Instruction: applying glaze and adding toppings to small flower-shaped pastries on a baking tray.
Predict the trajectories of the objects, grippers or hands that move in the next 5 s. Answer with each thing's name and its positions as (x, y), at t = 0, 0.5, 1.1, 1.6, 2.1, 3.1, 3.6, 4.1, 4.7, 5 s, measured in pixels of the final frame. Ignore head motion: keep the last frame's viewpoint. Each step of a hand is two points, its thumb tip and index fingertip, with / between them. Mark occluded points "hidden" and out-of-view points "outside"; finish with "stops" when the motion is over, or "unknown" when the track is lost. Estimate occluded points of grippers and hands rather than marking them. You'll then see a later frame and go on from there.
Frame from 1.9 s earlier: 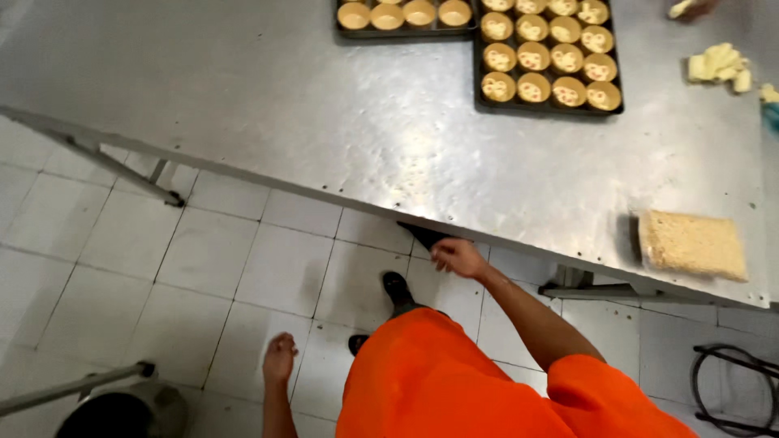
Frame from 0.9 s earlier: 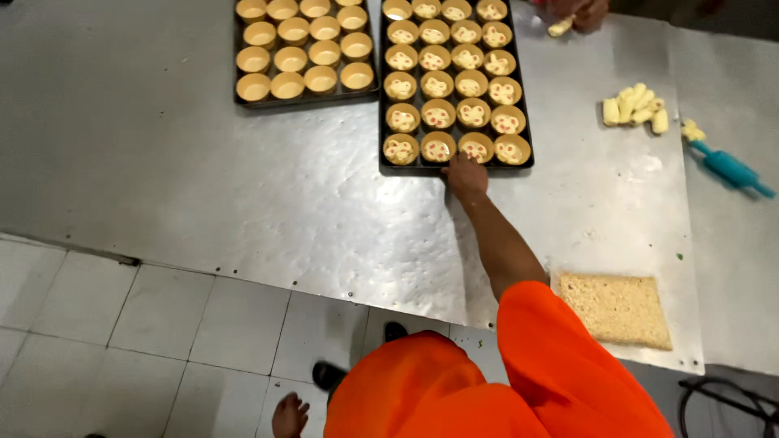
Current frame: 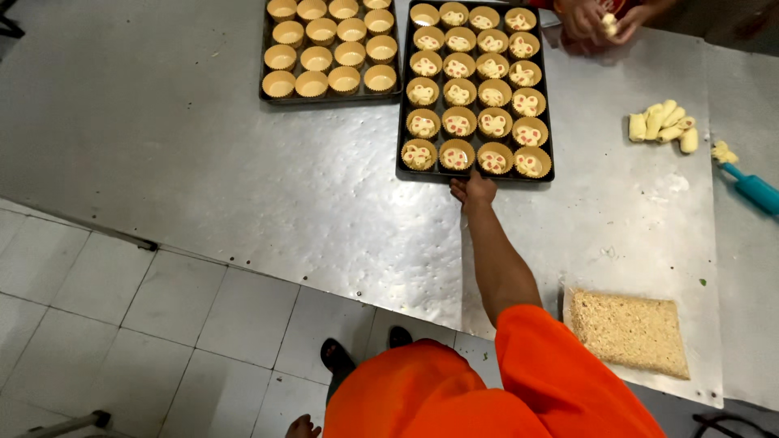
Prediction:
black baking tray of flower-shaped pastries: (475, 90) (474, 89) (475, 88) (475, 137) (439, 206) (383, 258) (327, 304) outside outside outside
right hand: (473, 169)/(473, 174) (475, 169)/(476, 173) (475, 168)/(476, 173) (473, 223)/(472, 226) (408, 305)/(406, 312) (475, 155)/(484, 145) (409, 185)/(425, 192) (256, 332)/(264, 329) outside outside

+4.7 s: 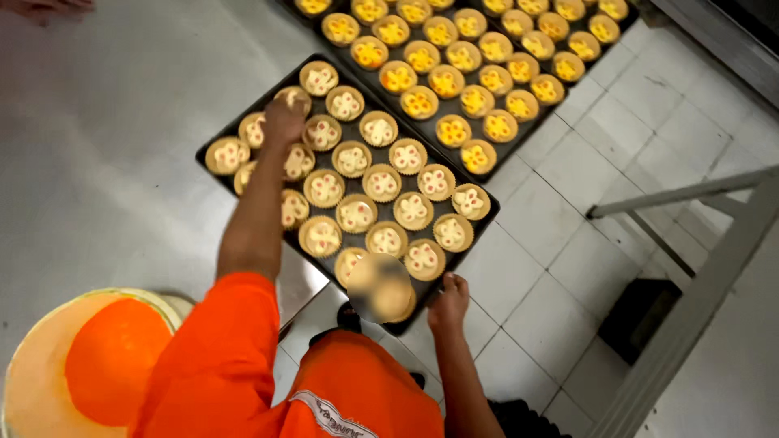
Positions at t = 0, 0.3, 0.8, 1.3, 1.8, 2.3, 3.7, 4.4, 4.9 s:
black baking tray of flower-shaped pastries: (349, 191) (319, 156) (309, 149) stops
white plastic bucket of orange glaze: (95, 371) (95, 371) (95, 371) (100, 357) (96, 359) (126, 325) (173, 263) stops
pastry brush with blue-green handle: (153, 372) (153, 372) (153, 372) hidden hidden hidden (219, 286) (192, 253) (202, 118)
left hand: (304, 100)/(286, 103) (317, 169)/(312, 161) (320, 361)/(322, 359) outside outside outside/(380, 432) (342, 403)/(340, 403) (314, 397)/(319, 398) (333, 383)/(344, 384)
right hand: (449, 276)/(449, 275) (401, 243)/(402, 245) (312, 284)/(312, 279) (171, 383)/(163, 359) (165, 364)/(167, 340) (188, 330)/(183, 313) (229, 275)/(234, 258) (218, 238)/(219, 234) (231, 127)/(228, 120)

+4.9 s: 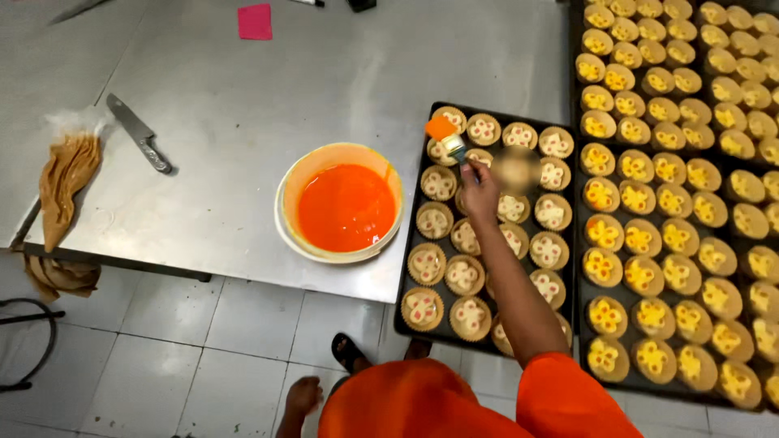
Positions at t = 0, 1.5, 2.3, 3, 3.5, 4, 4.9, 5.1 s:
pastry brush with blue-green handle: (453, 145) (544, 129) (600, 156) (535, 178) (371, 189) (376, 191) (463, 153) (455, 146)
left hand: (318, 380)/(322, 390) (349, 366)/(352, 368) (356, 343)/(358, 348) (341, 333)/(341, 336) (317, 340)/(318, 345) (311, 329)/(313, 334) (303, 328)/(305, 333) (302, 324)/(305, 330)
right hand: (462, 166)/(463, 159) (551, 153)/(551, 144) (600, 181)/(602, 172) (547, 194)/(542, 208) (403, 191)/(395, 186) (395, 209)/(390, 203) (473, 177)/(470, 173) (461, 167)/(463, 166)

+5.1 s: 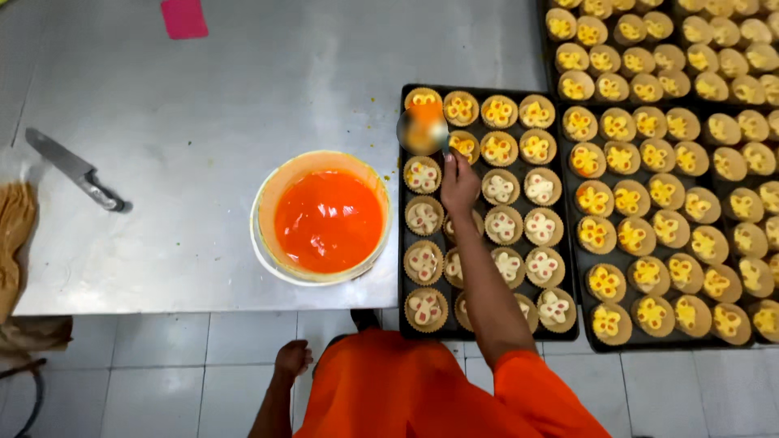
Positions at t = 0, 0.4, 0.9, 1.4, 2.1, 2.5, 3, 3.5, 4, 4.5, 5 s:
white plastic bucket of orange glaze: (320, 218) (320, 218) (320, 218) (320, 218) (320, 218) (320, 219) (336, 211) stops
pastry brush with blue-green handle: (438, 134) (440, 177) (462, 184) (477, 201) (354, 220) (512, 209) (519, 204) (561, 190) (568, 209) (569, 233) (561, 235)
left hand: (307, 342)/(311, 347) (305, 346)/(309, 350) (309, 338)/(312, 342) (309, 343)/(312, 347) (287, 330)/(288, 336) (287, 260)/(273, 254) (323, 269)/(303, 266) (342, 304)/(347, 306) (357, 361)/(357, 362) (349, 360)/(342, 362) (342, 356)/(336, 357)
right hand: (449, 157)/(449, 154) (458, 195)/(451, 194) (473, 212)/(470, 211) (485, 220)/(491, 208) (383, 236)/(377, 234) (520, 227)/(519, 224) (533, 220)/(531, 219) (574, 215)/(573, 207) (582, 225)/(576, 241) (588, 266)/(584, 258) (579, 270)/(576, 261)

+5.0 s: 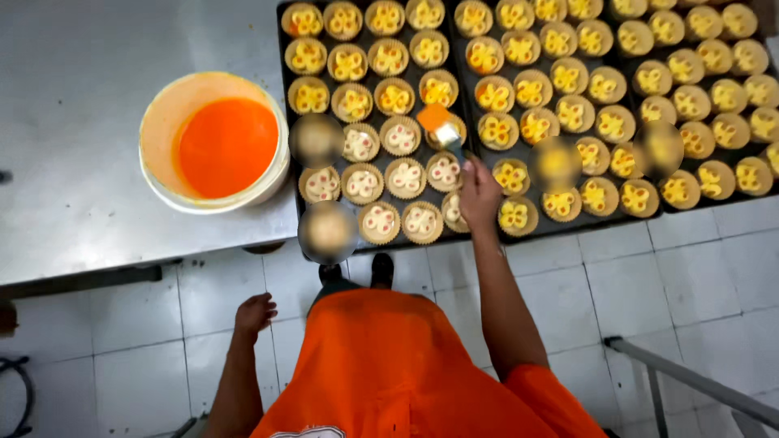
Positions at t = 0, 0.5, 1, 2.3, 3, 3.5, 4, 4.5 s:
pastry brush with blue-green handle: (447, 134) (388, 137) (240, 158) (399, 143) (327, 146) (333, 200) (343, 202) (312, 117)
left hand: (268, 296)/(267, 299) (249, 310)/(248, 314) (223, 315)/(226, 318) (208, 308)/(212, 311) (232, 306)/(236, 310) (231, 306)/(235, 311) (229, 299)/(233, 304) (224, 316)/(231, 321)
right hand: (467, 166)/(467, 160) (406, 160)/(405, 151) (241, 162)/(255, 168) (420, 161)/(419, 158) (350, 165)/(348, 156) (361, 213)/(359, 207) (367, 221)/(365, 215) (339, 140)/(336, 144)

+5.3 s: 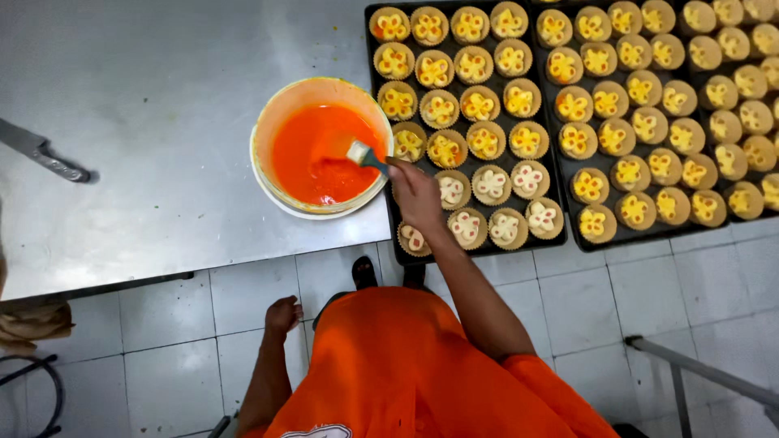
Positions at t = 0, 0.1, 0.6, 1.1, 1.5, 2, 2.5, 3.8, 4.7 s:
pastry brush with blue-green handle: (360, 153) (387, 155) (464, 198) (449, 226) (433, 240) (447, 248) (488, 241) (580, 234) (558, 192)
left hand: (296, 297)/(297, 301) (296, 293)/(297, 298) (301, 291)/(301, 295) (295, 297)/(295, 302) (306, 313)/(304, 316) (323, 323)/(321, 326) (337, 320)/(333, 323) (365, 319)/(359, 321) (370, 321)/(366, 323)
right hand: (387, 173)/(383, 164) (417, 186)/(410, 175) (487, 234)/(485, 224) (483, 249)/(476, 245) (464, 259)/(459, 251) (479, 265)/(473, 259) (517, 262)/(512, 253) (606, 260)/(602, 252) (579, 209)/(575, 205)

